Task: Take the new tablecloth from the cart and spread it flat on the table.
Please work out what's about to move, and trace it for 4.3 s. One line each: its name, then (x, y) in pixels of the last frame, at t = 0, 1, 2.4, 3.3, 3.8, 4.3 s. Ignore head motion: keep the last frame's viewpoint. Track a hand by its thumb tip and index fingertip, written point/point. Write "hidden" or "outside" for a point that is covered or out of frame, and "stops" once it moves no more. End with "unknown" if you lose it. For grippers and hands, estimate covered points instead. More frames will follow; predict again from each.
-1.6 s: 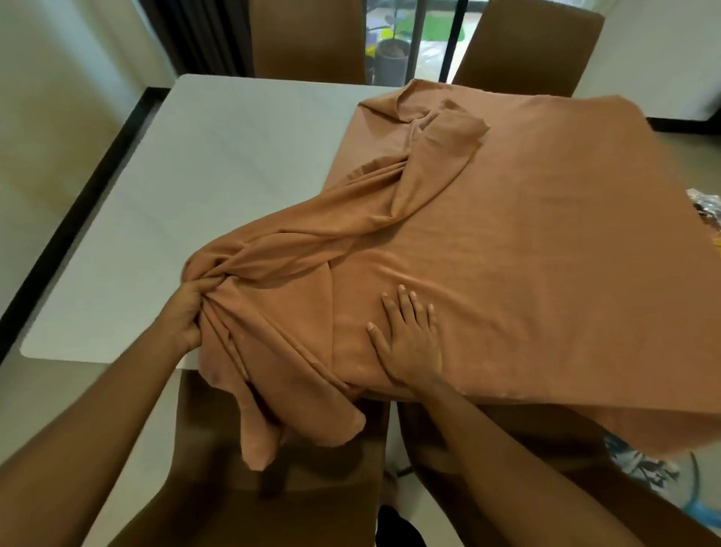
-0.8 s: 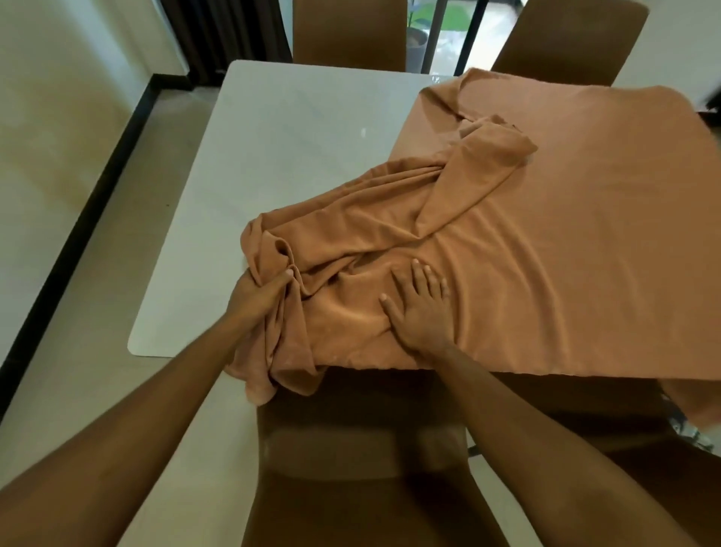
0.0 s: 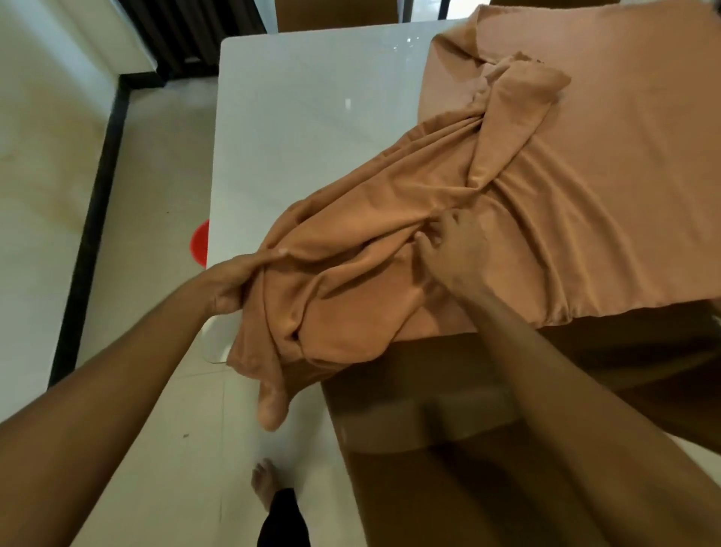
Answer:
orange-brown tablecloth: (507, 186) (427, 184) (388, 132) (371, 109) (397, 97) (421, 121)
left hand: (292, 254)/(289, 258) (257, 185)/(264, 175) (221, 83)/(229, 60) (249, 86)/(255, 71) (280, 74)/(276, 65) (313, 67)/(316, 50)
right hand: (423, 228)/(436, 227) (373, 189)/(388, 192) (344, 125)/(366, 119) (291, 90)/(319, 99) (352, 99)/(373, 101) (365, 85)/(392, 85)

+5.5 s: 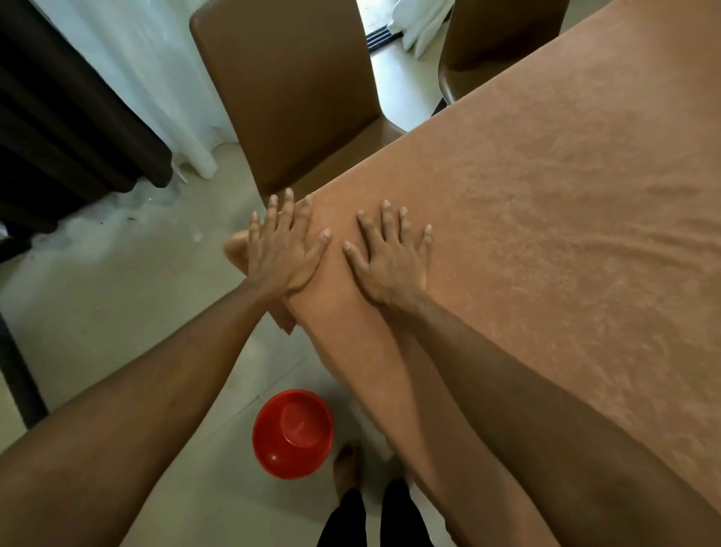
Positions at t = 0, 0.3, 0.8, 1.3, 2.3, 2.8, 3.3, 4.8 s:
orange-brown tablecloth: (541, 248) (571, 268) (610, 288) outside outside outside outside outside
left hand: (327, 230)/(305, 195) (349, 271)/(334, 235) (537, 429)/(532, 384) outside/(689, 499) outside outside outside outside
right hand: (349, 241)/(365, 210) (379, 291)/(389, 267) (605, 481)/(614, 447) outside outside outside outside outside

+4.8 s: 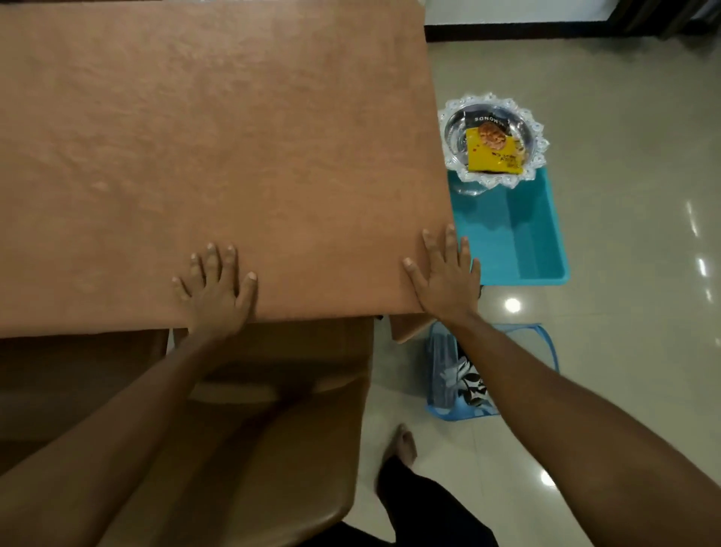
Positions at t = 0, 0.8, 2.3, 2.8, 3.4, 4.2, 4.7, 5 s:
orange-brown tablecloth: (191, 158) (188, 151) (266, 80) (259, 86) (260, 90) (221, 153) (201, 159) (194, 160)
left hand: (249, 274)/(228, 247) (327, 218)/(313, 194) (379, 40)/(368, 23) (362, 23)/(348, 9) (377, 41)/(364, 29) (427, 267)/(420, 243) (325, 255)/(310, 229) (354, 311)/(339, 281)
right hand: (409, 262)/(429, 234) (388, 203)/(396, 180) (379, 25)/(392, 11) (367, 15)/(373, 0) outside/(396, 2) (363, 147)/(368, 136) (405, 267)/(410, 251) (340, 245)/(341, 218)

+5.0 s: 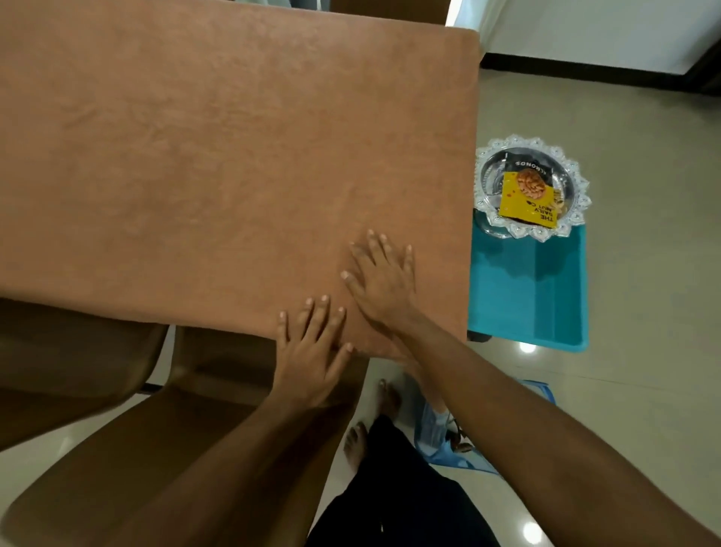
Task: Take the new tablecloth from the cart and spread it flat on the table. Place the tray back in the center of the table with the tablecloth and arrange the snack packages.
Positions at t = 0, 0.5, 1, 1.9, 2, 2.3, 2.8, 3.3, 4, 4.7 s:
orange-brown tablecloth: (214, 169) (225, 160) (71, 149) (87, 161) (119, 168) (180, 185) (307, 167) stops
ornate silver tray: (530, 188) (530, 188) (530, 188) (530, 188) (530, 188) (530, 188) (530, 188) (530, 188) (518, 198) (559, 184)
left hand: (347, 344)/(339, 309) (203, 273)/(191, 256) (24, 280)/(14, 260) (110, 279)/(117, 254) (158, 289)/(163, 263) (297, 321)/(295, 293) (436, 315)/(432, 315) (510, 179)/(508, 175) (483, 179)/(480, 153) (529, 149)/(522, 125)
right hand: (348, 272)/(355, 244) (273, 244)/(280, 223) (57, 293)/(68, 271) (209, 291)/(237, 263) (259, 310)/(284, 281) (386, 352)/(401, 324) (468, 339)/(465, 334) (567, 224)/(570, 219) (560, 183)/(592, 183) (620, 174)/(640, 175)

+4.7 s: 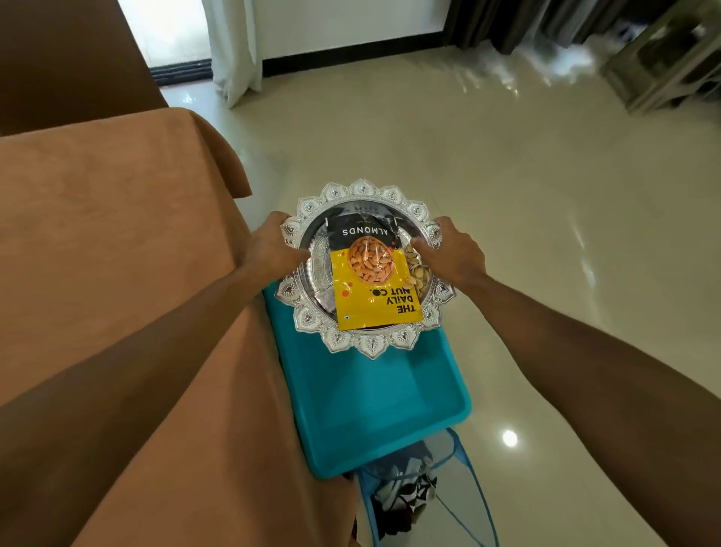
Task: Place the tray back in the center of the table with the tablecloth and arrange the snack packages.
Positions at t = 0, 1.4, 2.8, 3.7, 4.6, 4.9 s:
ornate silver tray: (365, 267) hidden outside outside outside outside
yellow and black almond packet: (372, 271) (372, 271) (372, 271) outside hidden outside

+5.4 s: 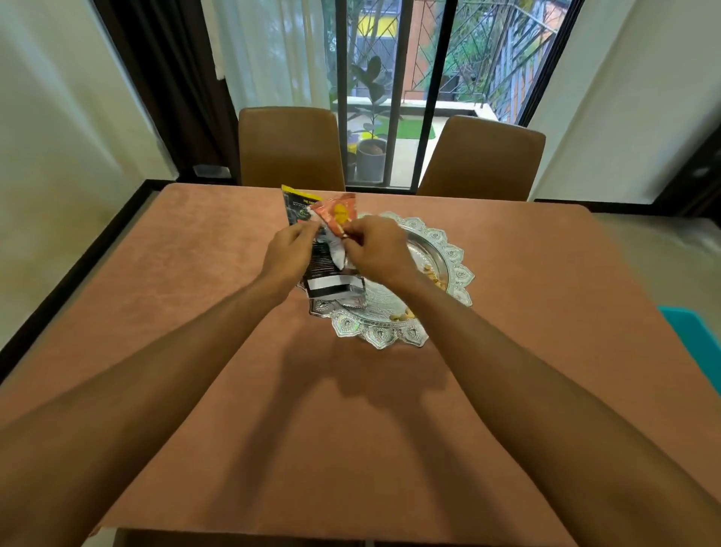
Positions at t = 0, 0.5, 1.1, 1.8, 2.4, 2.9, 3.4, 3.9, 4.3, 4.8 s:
yellow and black almond packet: (320, 250) (293, 224) (325, 249) (344, 253) (342, 239) (342, 250) stops
small orange snack packet: (337, 223) (297, 212) (330, 234) (351, 241) (337, 229) (344, 243) stops
clear plastic packet: (375, 301) (375, 301) (369, 293) (372, 259) (377, 256) (382, 253) (382, 253) (382, 253) hidden hidden
handful of loose nuts: (429, 282) (429, 282) (429, 282) (429, 282) (429, 282) (410, 306) (400, 311) (401, 284) (358, 286) (333, 306)
left hand: (316, 219)/(327, 235) (288, 214)/(286, 207) (320, 236)/(315, 218) (343, 234)/(339, 205) (386, 263)/(383, 259) (389, 312)/(382, 313) (380, 309)/(377, 318) (372, 299)/(378, 295) (346, 257)/(372, 264) (322, 296)/(337, 295)
right hand: (345, 238)/(340, 239) (354, 269)/(352, 271) (372, 295)/(366, 278) (375, 246)/(373, 250) (427, 252)/(422, 250) (402, 292)/(405, 288) (384, 302)/(406, 317) (380, 269)/(407, 291) (335, 253)/(357, 288) (313, 296)/(334, 314)

